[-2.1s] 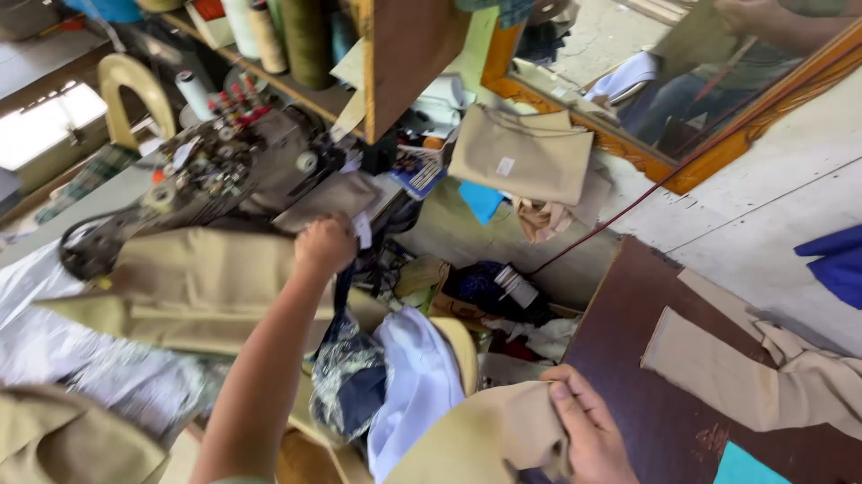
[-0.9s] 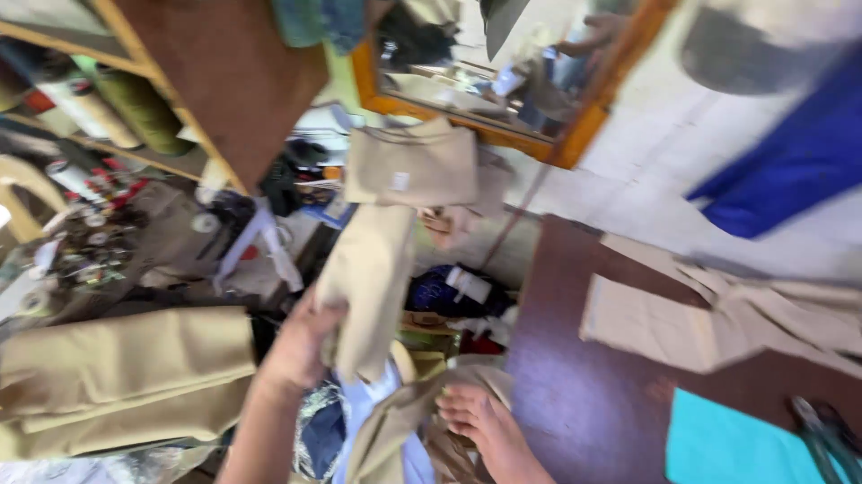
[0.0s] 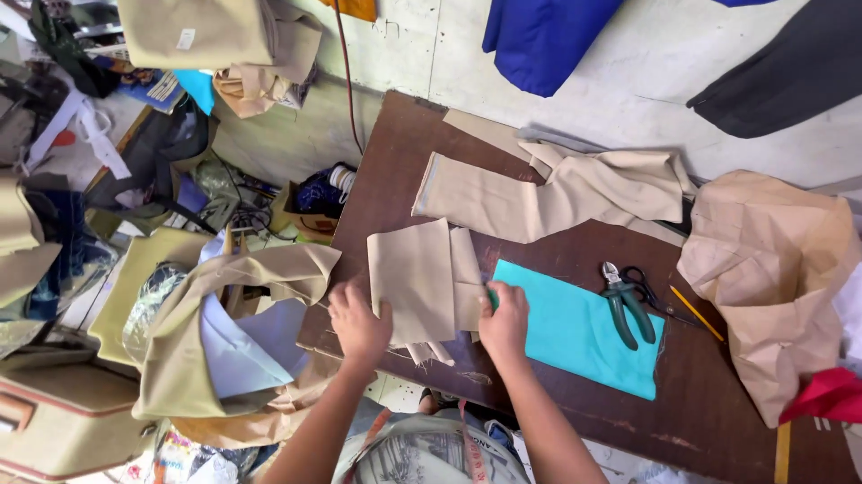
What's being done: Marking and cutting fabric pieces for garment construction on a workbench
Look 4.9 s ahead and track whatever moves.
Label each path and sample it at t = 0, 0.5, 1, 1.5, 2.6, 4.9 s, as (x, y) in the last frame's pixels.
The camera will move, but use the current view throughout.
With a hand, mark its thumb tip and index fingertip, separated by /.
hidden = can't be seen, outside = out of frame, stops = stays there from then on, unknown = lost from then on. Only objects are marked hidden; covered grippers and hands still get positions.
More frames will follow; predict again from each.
bundle of khaki cut pieces: (418, 282) (429, 286) (381, 292) (368, 289) (381, 289) outside
left hand: (383, 303)/(357, 284) (387, 287)/(388, 283) (321, 311)/(308, 312) (297, 310)/(302, 310) (312, 310)/(303, 300) (28, 112)/outside
right hand: (485, 298)/(491, 286) (464, 316)/(466, 304) (413, 330)/(421, 323) (383, 282)/(381, 286) (356, 292)/(362, 291) (565, 285)/(572, 282)

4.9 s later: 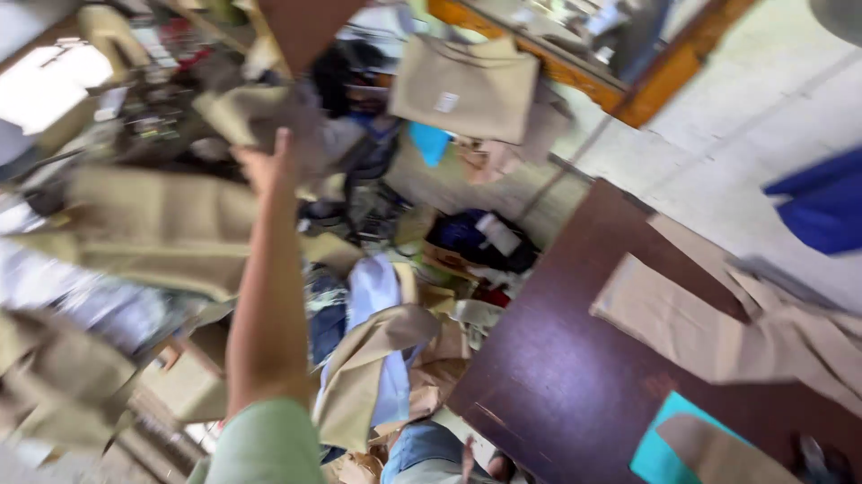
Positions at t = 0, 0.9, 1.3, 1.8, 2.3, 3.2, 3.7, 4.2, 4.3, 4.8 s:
small tapered khaki fabric piece: (721, 454) outside outside (715, 481) outside (723, 482) (784, 480) outside outside outside
green-handled pliers: (819, 464) (819, 464) (810, 482) (798, 476) outside stops
left hand: (290, 138)/(244, 146) outside (724, 483)/(717, 458) (704, 464)/(704, 442) (720, 453)/(702, 447) (696, 458)/(694, 445) (727, 460)/(735, 460) (692, 476)/(711, 467) (690, 465)/(695, 449) (694, 467)/(680, 442)
right hand: (755, 452)/(764, 452) outside outside outside outside outside outside outside outside (852, 473)/outside

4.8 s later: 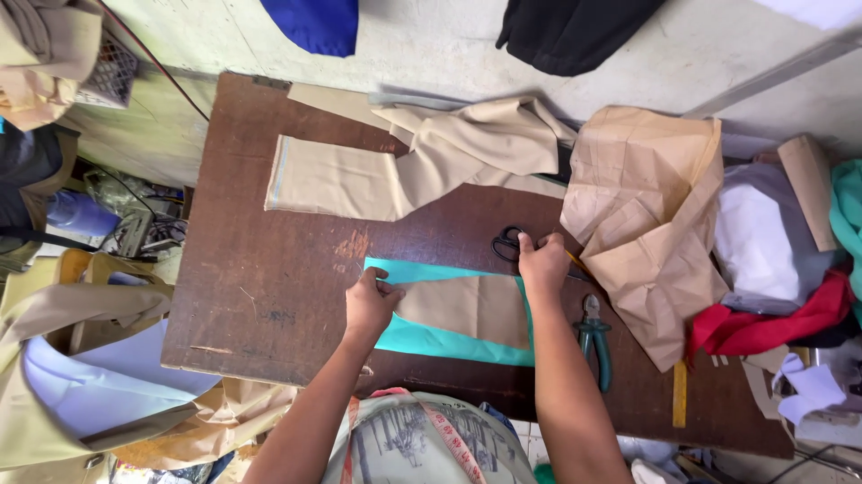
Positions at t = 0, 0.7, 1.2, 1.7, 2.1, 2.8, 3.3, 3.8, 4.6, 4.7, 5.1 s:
small tapered khaki fabric piece: (465, 307) (464, 299) (463, 297) (479, 295) (508, 296) (531, 297) (532, 297) (548, 298) (539, 298) (533, 299) (485, 313)
left hand: (400, 295)/(384, 280) (392, 291)/(379, 286) (395, 295)/(391, 292) (396, 297)/(386, 285) (427, 289)/(418, 267) (439, 278)/(426, 249) (434, 280)/(426, 251) (441, 282)/(428, 252) (449, 286)/(443, 259) (468, 303)/(472, 282) (447, 305)/(447, 287)
right hand: (524, 235)/(539, 244) (527, 250)/(539, 252) (519, 268)/(531, 270) (509, 320)/(523, 311) (547, 317)/(552, 313) (554, 321)/(562, 316) (553, 319)/(563, 318) (553, 321)/(560, 320) (545, 322)/(555, 316) (523, 322)/(526, 310) (510, 324)/(513, 308)

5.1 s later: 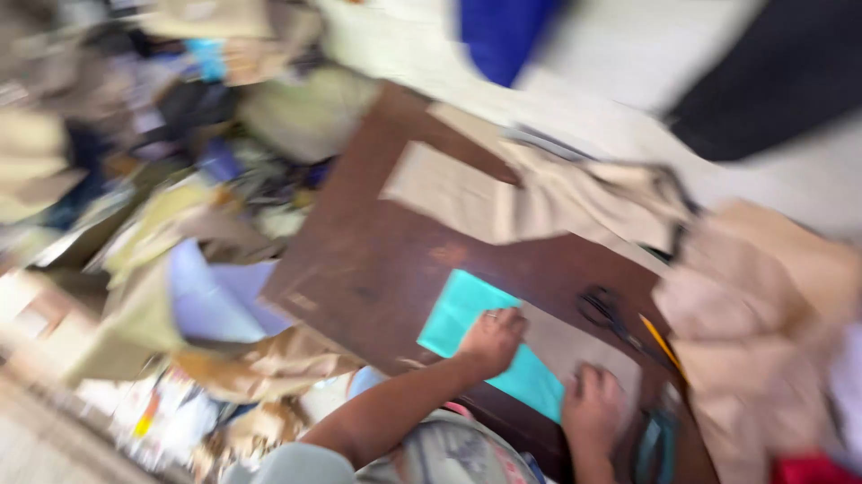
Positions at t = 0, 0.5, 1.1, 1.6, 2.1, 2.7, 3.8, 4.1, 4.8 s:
long khaki fabric offcut: (155, 289) (134, 270) (118, 267) outside outside (280, 235) (451, 299) (434, 325) (439, 332)
small tapered khaki fabric piece: (572, 352) (604, 364) stops
left hand: (516, 337)/(521, 320) (99, 316)/(82, 345) (66, 310)/(69, 311) outside outside (238, 268)/(244, 197) (324, 241)/(345, 249) (327, 302)/(345, 293) (402, 303)/(401, 264)
right hand: (572, 379)/(580, 364) (425, 315)/(430, 308) (176, 222)/(183, 209) (14, 199)/(19, 191) (174, 121)/(179, 118) (430, 274)/(445, 261) (593, 442)/(584, 423) (556, 456)/(548, 433) (549, 457)/(543, 437)

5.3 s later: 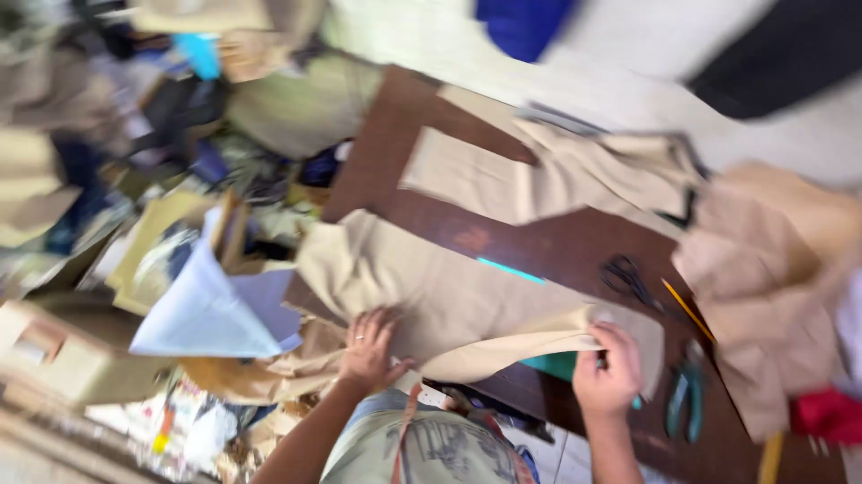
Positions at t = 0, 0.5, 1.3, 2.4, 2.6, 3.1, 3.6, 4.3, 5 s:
long khaki fabric offcut: (444, 302) (420, 239) (375, 254) (353, 304) (321, 291) (203, 289) (210, 295) stops
left hand: (415, 359)/(400, 315) (357, 337)/(362, 325) (220, 309)/(230, 320) (291, 388)/(294, 395) (235, 346)/(238, 351) (157, 338)/(140, 334) (173, 338)/(117, 342) (429, 339)/(438, 323) (470, 359)/(475, 345)
right hand: (595, 341)/(589, 331) (509, 157)/(507, 151) (458, 123)/(461, 129) (288, 180)/(295, 184) (157, 162)/(171, 163) (129, 268)/(115, 253) (284, 358)/(283, 356) (526, 368)/(524, 363) (623, 348)/(620, 339)

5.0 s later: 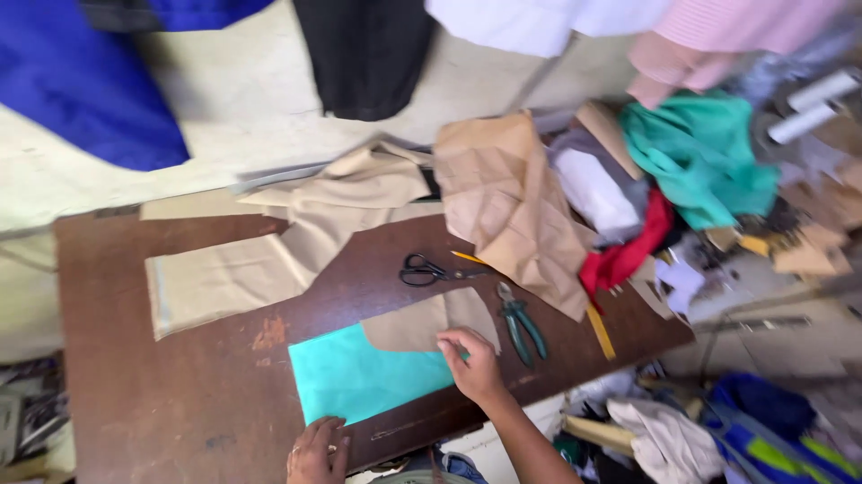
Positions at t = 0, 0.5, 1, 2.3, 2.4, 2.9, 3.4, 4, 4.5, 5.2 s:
beige fabric length with blue selvedge: (296, 245) (296, 231) (271, 272) hidden hidden hidden hidden (272, 231) stops
long khaki fabric panel: hidden hidden hidden outside outside outside hidden outside (215, 414) (357, 384)
right hand: (440, 340)/(437, 331) (351, 175)/(358, 171) (284, 291)/(286, 291) unknown

